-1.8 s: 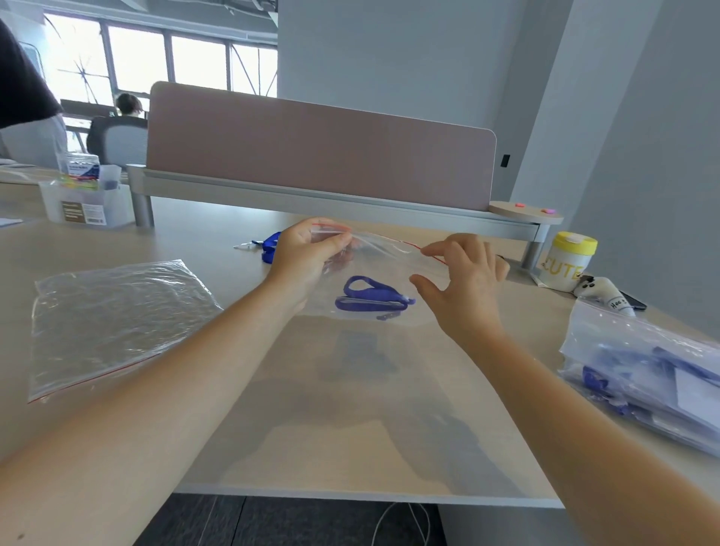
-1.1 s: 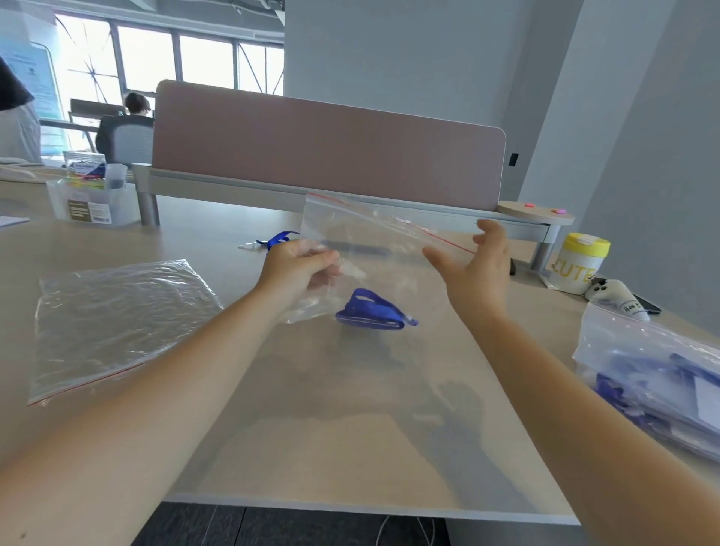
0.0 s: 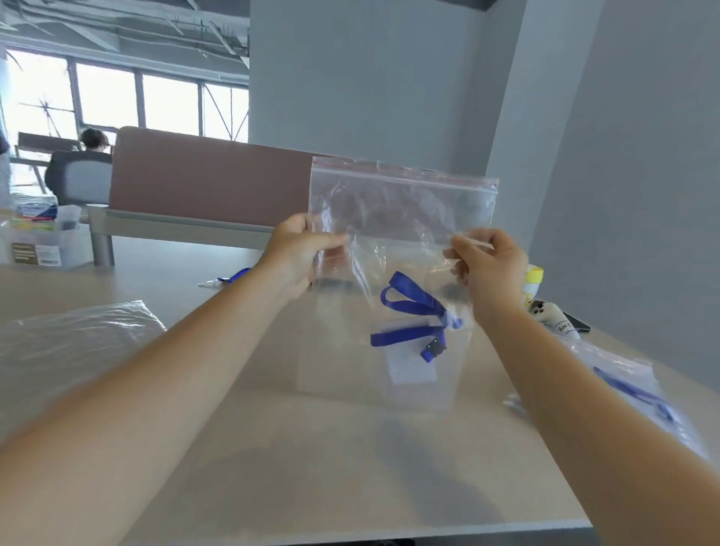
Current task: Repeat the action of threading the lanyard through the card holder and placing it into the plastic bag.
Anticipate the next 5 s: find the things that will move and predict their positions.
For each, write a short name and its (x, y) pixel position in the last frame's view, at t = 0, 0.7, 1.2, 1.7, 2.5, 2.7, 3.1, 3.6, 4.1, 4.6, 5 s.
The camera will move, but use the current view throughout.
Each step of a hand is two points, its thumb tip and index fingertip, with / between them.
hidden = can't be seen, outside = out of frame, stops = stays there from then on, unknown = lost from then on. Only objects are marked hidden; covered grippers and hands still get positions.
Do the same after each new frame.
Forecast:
clear zip bag packed with lanyard and badge: (394, 287) (606, 334) (613, 349) (587, 403) (575, 376) stops
blue lanyard: (235, 276) (235, 276) (235, 276) (235, 276) (235, 276) (235, 276) (235, 276) (235, 276) (246, 284) (282, 304) (317, 329)
clear card holder with white card: hidden (270, 291) (270, 291) (270, 291) (270, 291) (270, 291) (270, 291) (270, 291) (270, 291) (321, 318) (357, 336)
left hand: (343, 237)/(333, 225) (532, 245)/(532, 236) (573, 286)/(575, 256) (544, 348)/(541, 327) (512, 348)/(496, 330) (459, 349)/(443, 327) (297, 361)/(276, 340) (253, 335)/(228, 322) (273, 307)/(259, 293) (314, 341)/(309, 322) (310, 347)/(306, 325)
right hand: (454, 237)/(463, 234) (704, 259)/(704, 252) (677, 315)/(694, 282) (628, 372)/(636, 356) (620, 359)/(623, 353) (551, 344)/(553, 330) (385, 361)/(392, 353) (320, 355)/(335, 358) (298, 326)/(309, 315) (323, 330)/(334, 312) (356, 341)/(361, 357)

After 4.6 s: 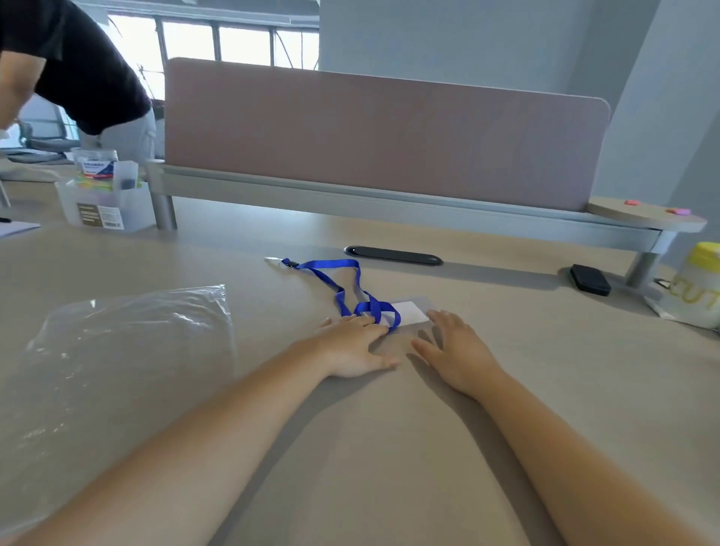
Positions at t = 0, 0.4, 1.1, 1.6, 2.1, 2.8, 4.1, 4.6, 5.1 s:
blue lanyard: (354, 293) (403, 336) (400, 310) (408, 315) (413, 357) (526, 418) (552, 429) (572, 434) (603, 474)
clear card holder with white card: (405, 313) (458, 348) (461, 349) (461, 349) (458, 350) (453, 353) (469, 351) (508, 375) (529, 401)
left hand: (399, 354)/(390, 321) (396, 371)/(390, 332) (323, 349)/(294, 312) (316, 341)/(294, 317) (316, 343)/(292, 317) (432, 361)/(405, 327) (465, 348)/(446, 326) (497, 365)/(499, 351) (587, 356)/(550, 362)
right hand: (411, 337)/(424, 309) (464, 365)/(467, 384) (323, 297)/(326, 282) (325, 295)/(327, 292) (378, 297)/(374, 309) (555, 371)/(545, 362) (568, 349)/(543, 348) (562, 341)/(551, 334) (595, 374)/(632, 406)

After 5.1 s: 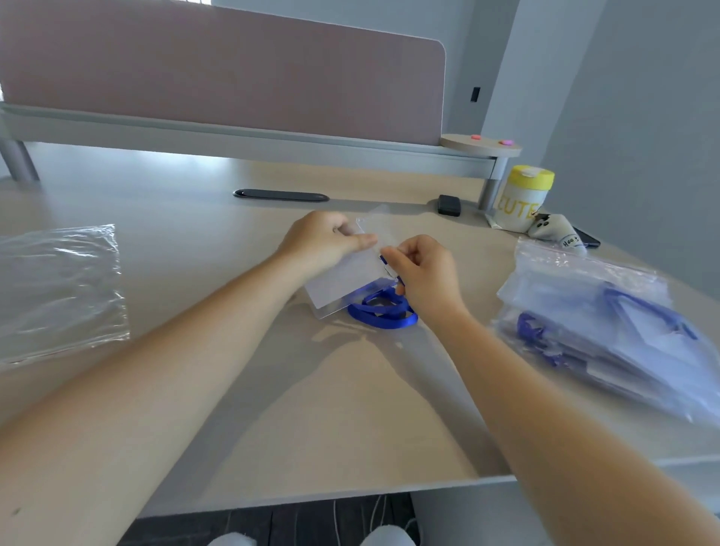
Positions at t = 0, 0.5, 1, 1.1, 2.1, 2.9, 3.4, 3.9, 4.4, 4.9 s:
blue lanyard: (382, 307) (411, 298) (440, 302) (446, 300) (436, 277) (400, 264) (396, 249) (372, 244) (372, 232) (373, 230)
clear card holder with white card: (347, 274) (374, 248) (374, 237) (372, 237) (364, 241) (328, 229) (341, 247) (334, 259) (348, 233) (353, 221)
left hand: (378, 232)/(357, 242) (403, 204)/(390, 215) (401, 215)/(385, 218) (398, 220)/(382, 220) (378, 196)/(391, 190) (358, 195)/(363, 184) (365, 212)/(377, 206) (373, 223)/(379, 223) (364, 190)/(364, 189) (364, 196)/(363, 193)
right hand: (384, 245)/(399, 260) (411, 240)/(423, 243) (433, 259)/(422, 252) (432, 256)/(424, 250) (406, 224)/(402, 217) (384, 253)/(374, 251) (387, 226)/(388, 228) (379, 209)/(388, 203) (372, 228)/(378, 225) (364, 225)/(377, 208)

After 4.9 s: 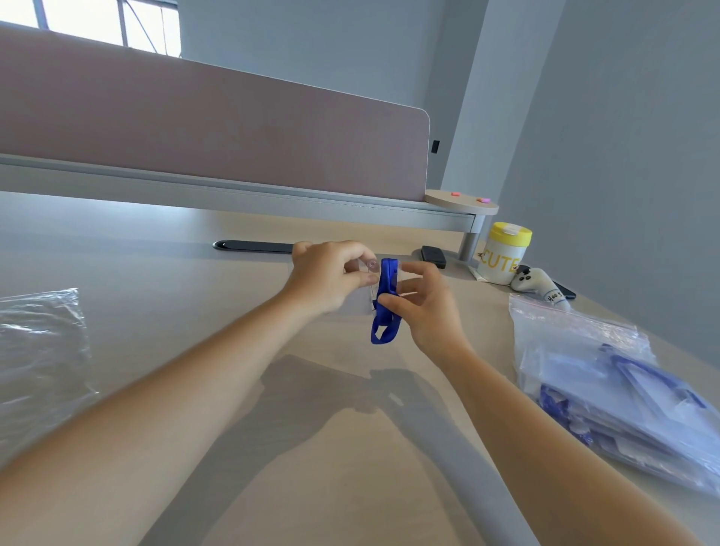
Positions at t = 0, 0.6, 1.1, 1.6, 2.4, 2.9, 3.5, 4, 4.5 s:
blue lanyard: (386, 299) (359, 318) (180, 389) (201, 395) (441, 355) (462, 359) (413, 349) (380, 355) (365, 357)
clear card holder with white card: (362, 288) (316, 310) (105, 391) (122, 395) (385, 333) (399, 340) (376, 371) (351, 363) (343, 365)
clear zip bag with red seal: (41, 360) (41, 360) outside outside (316, 401) (347, 399) (344, 411) (333, 400) (323, 408)
left hand: (377, 266)/(375, 261) (308, 321)/(313, 280) outside outside (278, 381)/(291, 377) (272, 366)/(288, 366) (324, 399)/(321, 341) (308, 360)/(335, 326) (336, 356)/(345, 340)
right hand: (376, 294)/(389, 276) (350, 316)/(352, 324) (175, 378)/(177, 406) (194, 389)/(200, 415) (427, 351)/(426, 356) (440, 353)/(446, 358) (419, 359)/(415, 341) (394, 357)/(391, 341) (379, 348)/(380, 332)

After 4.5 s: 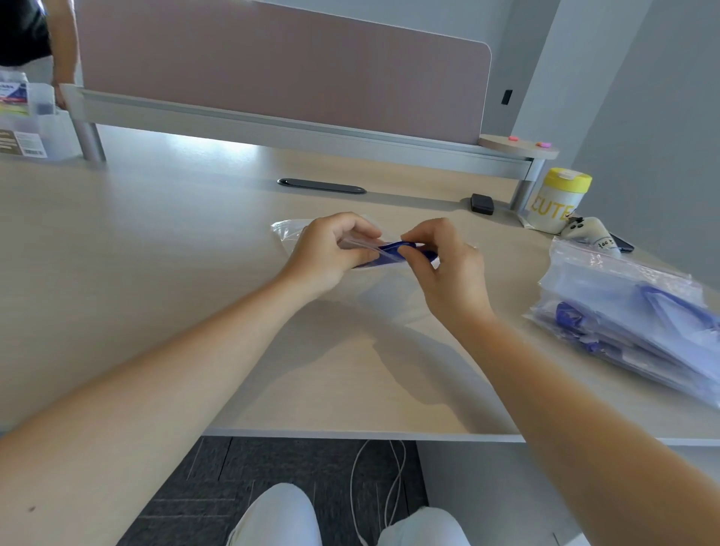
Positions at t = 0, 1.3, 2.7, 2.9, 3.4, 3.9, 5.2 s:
stack of packed zip bags: (632, 326) (632, 326) (632, 326) (632, 326) (632, 326) (632, 326) (636, 308)
blue lanyard: (396, 252) (342, 255) (548, 284) (595, 297) (571, 316) (568, 322) (555, 334)
clear card holder with white card: (377, 257) (387, 261) (630, 321) (679, 339) (637, 347) (631, 351) (618, 369)
clear zip bag with red seal: (354, 244) (373, 223) (701, 187) outside (665, 271) (650, 282) (636, 305)
left hand: (372, 251)/(380, 237) (339, 216)/(338, 213) (617, 83)/(629, 51) (683, 96)/(701, 65) (616, 192)/(624, 173) (584, 242)/(583, 223) (585, 273)/(571, 259)
right hand: (407, 244)/(410, 234) (433, 186)/(467, 158) outside outside outside (699, 268)/(709, 261) (682, 296)/(689, 279)

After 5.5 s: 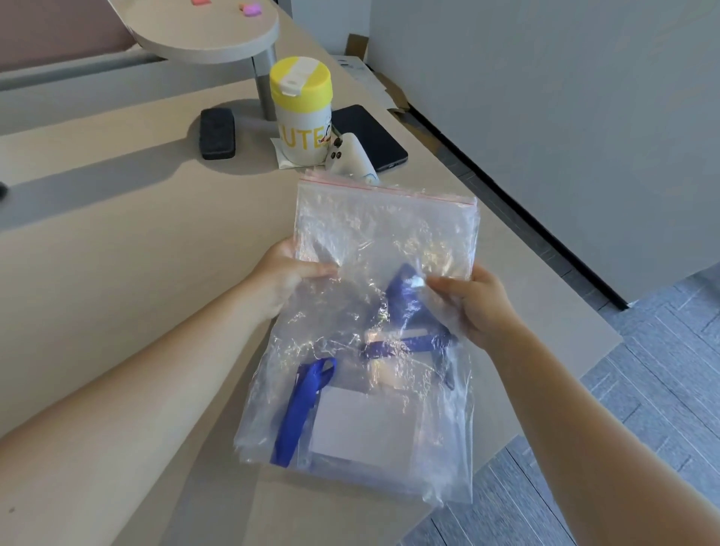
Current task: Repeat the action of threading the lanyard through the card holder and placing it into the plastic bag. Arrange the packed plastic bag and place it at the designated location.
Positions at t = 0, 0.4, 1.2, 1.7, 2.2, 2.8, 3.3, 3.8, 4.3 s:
stack of packed zip bags: (371, 338) (338, 308) hidden hidden hidden hidden hidden hidden hidden
blue lanyard: (302, 409) (284, 418) outside hidden hidden hidden hidden hidden hidden
clear card holder with white card: (363, 429) (349, 423) outside hidden hidden hidden hidden hidden hidden
clear zip bag with red seal: (371, 335) (342, 305) outside hidden hidden hidden hidden hidden hidden
left hand: (337, 271)/(330, 252) (281, 259)/(273, 250) unknown
right hand: (423, 282)/(430, 274) (387, 249)/(390, 253) outside unknown

